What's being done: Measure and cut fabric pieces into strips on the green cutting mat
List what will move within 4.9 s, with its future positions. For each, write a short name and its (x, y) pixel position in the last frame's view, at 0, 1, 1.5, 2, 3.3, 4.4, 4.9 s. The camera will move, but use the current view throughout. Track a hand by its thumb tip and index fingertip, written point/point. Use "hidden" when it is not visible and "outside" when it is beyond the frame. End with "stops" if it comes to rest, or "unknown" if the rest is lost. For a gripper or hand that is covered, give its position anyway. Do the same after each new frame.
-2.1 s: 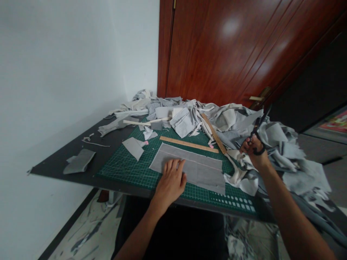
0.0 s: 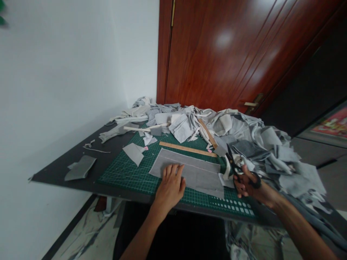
black scissors: (236, 166) (236, 137) (243, 132) (244, 136) (231, 161) (230, 160) (230, 156)
white fabric scrap: (229, 181) (237, 182) (237, 182) (237, 182) (223, 174) (222, 173) (221, 167)
right hand: (240, 169)/(236, 181) (239, 139)/(234, 149) (240, 139)/(237, 148) (243, 143)/(238, 152) (234, 157)/(230, 170) (235, 158)/(229, 170) (232, 152)/(227, 164)

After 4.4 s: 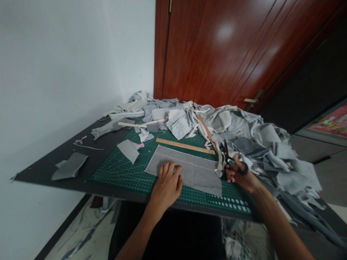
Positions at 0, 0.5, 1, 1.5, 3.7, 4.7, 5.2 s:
black scissors: (229, 158) (229, 153) (231, 143) (261, 141) (252, 181) (234, 176) (231, 175)
gray rectangular fabric with chalk line: (185, 170) (185, 170) (185, 169) (184, 168) (168, 171) stops
white fabric scrap: (220, 171) (219, 165) (222, 162) (233, 160) stops
left hand: (179, 177)/(183, 170) (179, 177)/(183, 170) (179, 176)/(183, 170) (179, 177)/(183, 169) (173, 188)/(177, 181) (204, 199)/(207, 187) (204, 199)/(207, 187)
right hand: (234, 156)/(228, 168) (231, 149)/(225, 161) (233, 146)/(226, 154) (261, 145)/(253, 154) (267, 192)/(269, 188) (250, 182)/(246, 186) (247, 183)/(246, 185)

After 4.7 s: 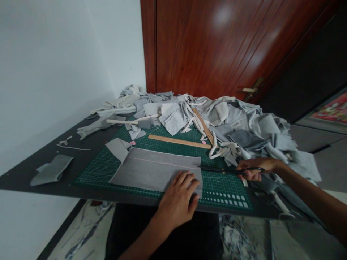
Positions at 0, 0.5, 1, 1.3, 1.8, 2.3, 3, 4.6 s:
black scissors: (230, 171) (227, 171) (227, 171) (227, 171) (225, 171) (222, 172) (216, 171) (214, 172)
left hand: (198, 197)/(201, 184) (198, 197)/(201, 184) (199, 197)/(202, 184) (199, 197)/(201, 185) (200, 198)/(202, 186) (202, 203)/(202, 187) stops
right hand: (246, 178)/(243, 181) (243, 179)/(242, 180) (243, 179)/(240, 181) (244, 177)/(241, 180) (242, 177)/(240, 180) (237, 179)/(235, 182) (229, 183)/(229, 181) (227, 181)/(229, 182)

